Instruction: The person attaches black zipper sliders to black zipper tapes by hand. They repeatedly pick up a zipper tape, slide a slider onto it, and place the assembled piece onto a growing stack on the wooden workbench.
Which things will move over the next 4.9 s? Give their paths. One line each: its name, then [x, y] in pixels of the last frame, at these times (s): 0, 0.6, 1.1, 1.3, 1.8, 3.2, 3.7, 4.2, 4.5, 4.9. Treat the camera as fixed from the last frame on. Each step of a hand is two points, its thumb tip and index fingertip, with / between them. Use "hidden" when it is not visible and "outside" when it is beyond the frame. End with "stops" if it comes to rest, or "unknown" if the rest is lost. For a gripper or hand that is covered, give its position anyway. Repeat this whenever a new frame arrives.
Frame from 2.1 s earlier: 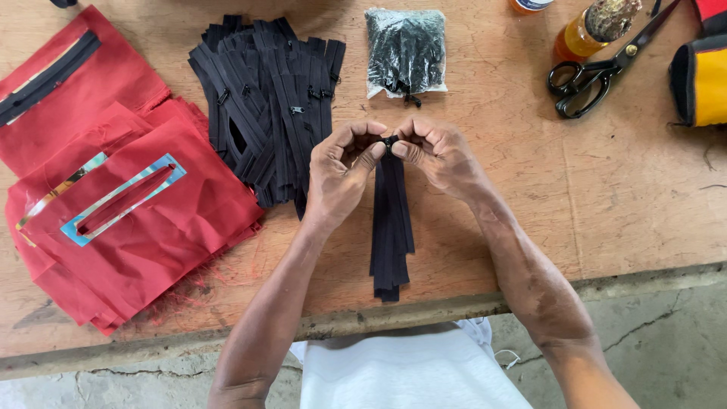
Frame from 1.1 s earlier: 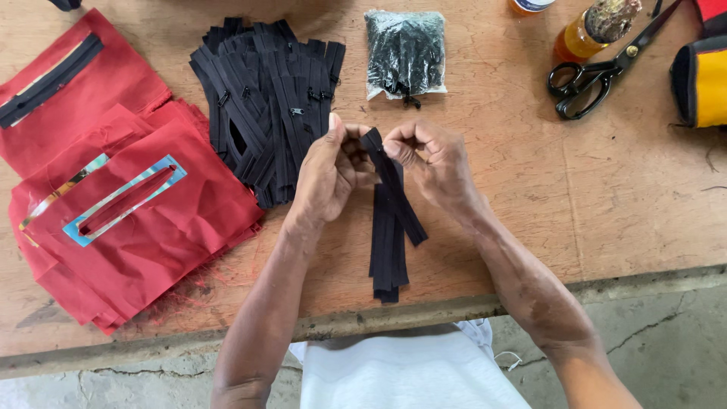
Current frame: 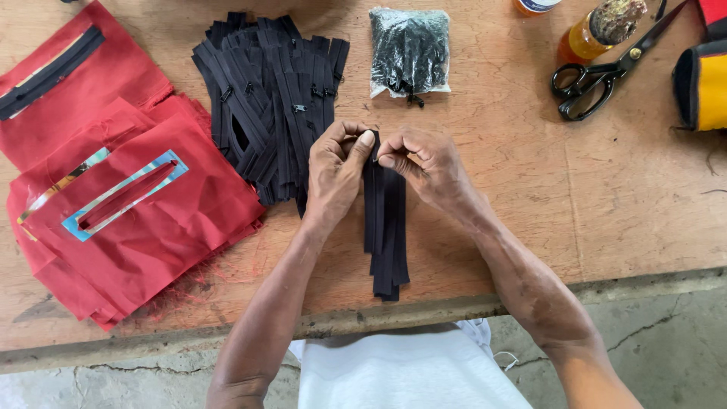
black zipper tape: [374, 191] [333, 136] [328, 117] stops
black zipper tape: [393, 229] [395, 222] [395, 216] [389, 213] [380, 201] [390, 193] [391, 204] [392, 192] stops
black zipper slider: [376, 160] [352, 130] [331, 103] stops
black zipper slider: [417, 101] [417, 101] [417, 101] [417, 101] [417, 101] [417, 101] [408, 114] [399, 128] [393, 136] [391, 135]
left hand: [370, 133]/[372, 133] [332, 117]/[325, 105] [385, 151]/[395, 143] [399, 168]/[403, 151] [378, 156]/[373, 138] [370, 135]/[376, 138] [381, 146]/[384, 141] [385, 140]/[381, 128] [386, 144]/[373, 122] [386, 142]/[367, 128]
right hand: [378, 161]/[383, 158] [395, 193]/[386, 163] [400, 171]/[400, 172] [402, 161]/[404, 156] [390, 154]/[392, 145] [424, 111]/[419, 116] [428, 97]/[427, 98] [422, 129]/[419, 118] [402, 135]/[399, 122] [401, 134]/[397, 121]

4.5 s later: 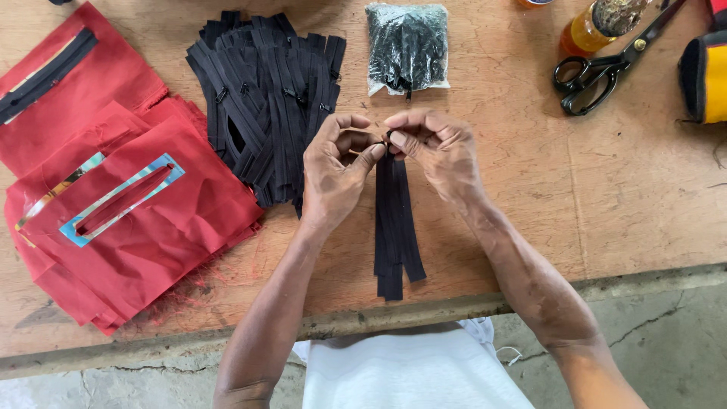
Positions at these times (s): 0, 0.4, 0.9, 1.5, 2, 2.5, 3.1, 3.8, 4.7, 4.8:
left hand: [382, 147]/[368, 125] [382, 145]/[361, 131] [377, 143]/[366, 128] [376, 146]/[373, 133] [378, 143]/[374, 125] [380, 146]/[381, 130] [385, 151]/[388, 135] stops
right hand: [398, 137]/[395, 124] [396, 137]/[392, 123] [395, 141]/[391, 131] [393, 161]/[391, 136] [397, 149]/[397, 136] [404, 148]/[402, 144] stops

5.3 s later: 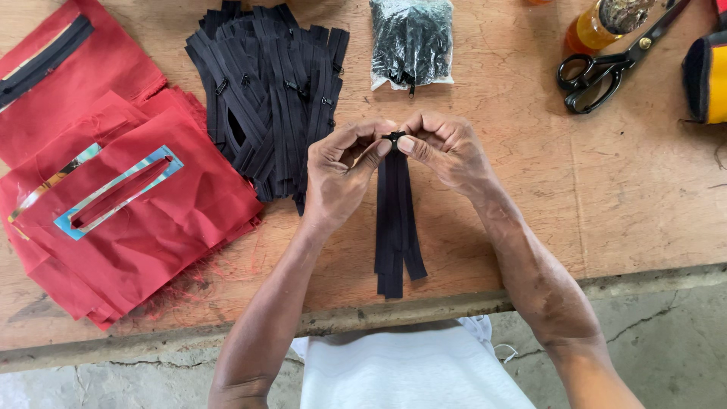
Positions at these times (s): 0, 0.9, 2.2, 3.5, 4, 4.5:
black zipper tape: [395, 193] [400, 199] [395, 190] [333, 116] stops
black zipper tape: [413, 232] [413, 232] [413, 232] [413, 232] [428, 186] [457, 150]
black zipper slider: [394, 139] hidden hidden [338, 95] stops
left hand: [387, 147]/[390, 127] [379, 138]/[381, 139] [381, 133]/[382, 130] [376, 126]/[374, 111] [402, 165]/[399, 135] [407, 150]/[399, 129]
right hand: [403, 144]/[400, 141] [388, 155]/[391, 144] [385, 143]/[392, 144] [403, 149]/[397, 131] [419, 156]/[418, 142] [422, 138]/[425, 126]

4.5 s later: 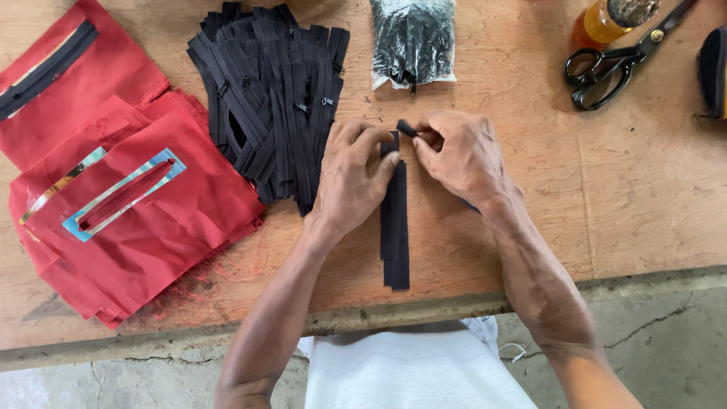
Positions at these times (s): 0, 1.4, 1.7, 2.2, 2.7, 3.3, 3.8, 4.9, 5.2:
black zipper tape: [437, 165] [392, 191] [386, 196] [383, 198] [383, 201] [384, 200] [384, 194] stops
black zipper slider: hidden hidden hidden hidden hidden [420, 92] [419, 104] [393, 132] [392, 130]
black zipper slider: hidden hidden hidden hidden [408, 90] [414, 105] stops
left hand: [399, 155]/[391, 134] [375, 133]/[380, 138] [379, 135]/[382, 138] [381, 137]/[381, 138] [382, 139]/[382, 142] [384, 140]/[382, 142] [379, 137]/[380, 131] [389, 138]/[374, 121] [389, 137]/[366, 123]
right hand: [416, 143]/[419, 130] [388, 151]/[388, 149] [442, 93]/[413, 91] [433, 105]/[420, 101] [422, 101]/[413, 94] [428, 99]/[432, 93] [438, 117]/[430, 105] [402, 130]/[399, 121] [401, 131]/[399, 120]

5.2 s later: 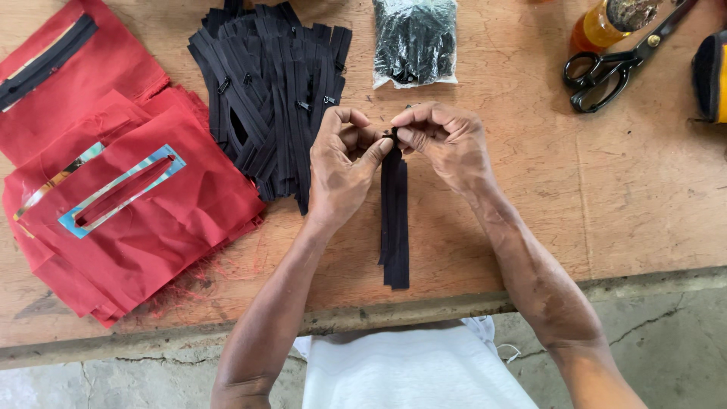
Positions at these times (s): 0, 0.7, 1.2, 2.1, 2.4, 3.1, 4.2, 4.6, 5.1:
black zipper tape: [390, 198] [387, 192] [389, 192] [392, 193] [392, 193] [392, 198] [395, 173] [394, 178] [338, 148]
left hand: [389, 140]/[366, 126] [381, 135]/[379, 118] [389, 141]/[391, 126] [393, 147]/[395, 130] [392, 146]/[396, 133] [388, 135]/[393, 136] [342, 109]/[388, 127] [386, 132]/[387, 130] [337, 109]/[336, 101]
right hand: [401, 134]/[399, 122] [397, 137]/[394, 127] [406, 146]/[402, 144] [406, 144]/[404, 142] [406, 146]/[402, 143] [399, 153]/[400, 149] [398, 137]/[402, 141] [390, 146]/[394, 147] [408, 137]/[404, 122]

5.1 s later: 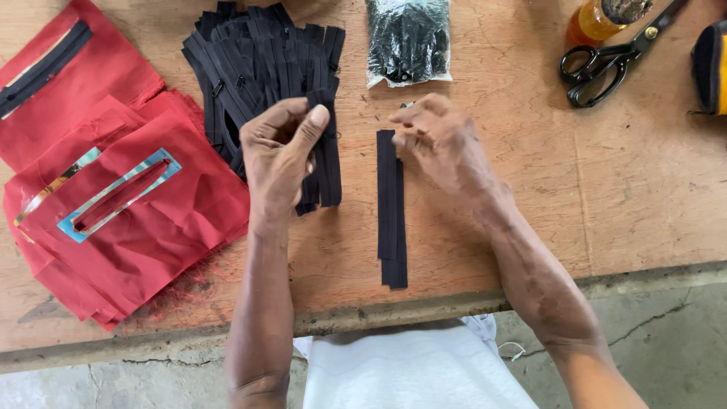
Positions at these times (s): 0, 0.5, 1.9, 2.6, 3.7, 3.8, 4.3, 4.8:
black zipper tape: [326, 150] [296, 131] [294, 123] stops
black zipper tape: [387, 194] [359, 195] [387, 206] [364, 188] [384, 196] [383, 197] [383, 198] [378, 182]
black zipper slider: [407, 106] [407, 106] [407, 106] [407, 106] [389, 133] [389, 131] [385, 132] [375, 123]
left hand: [321, 111]/[320, 104] [293, 99]/[277, 72] [384, 144]/[383, 140] [362, 128]/[367, 130] [385, 141]/[371, 114] [386, 139]/[372, 112] [384, 140]/[372, 118] [373, 132]/[366, 108]
right hand: [396, 138]/[392, 122] [394, 141]/[392, 141] [390, 144]/[392, 136] [439, 99]/[439, 92] [398, 126]/[396, 119] [399, 127]/[394, 122] [396, 133]/[393, 123] [407, 117]/[407, 101]

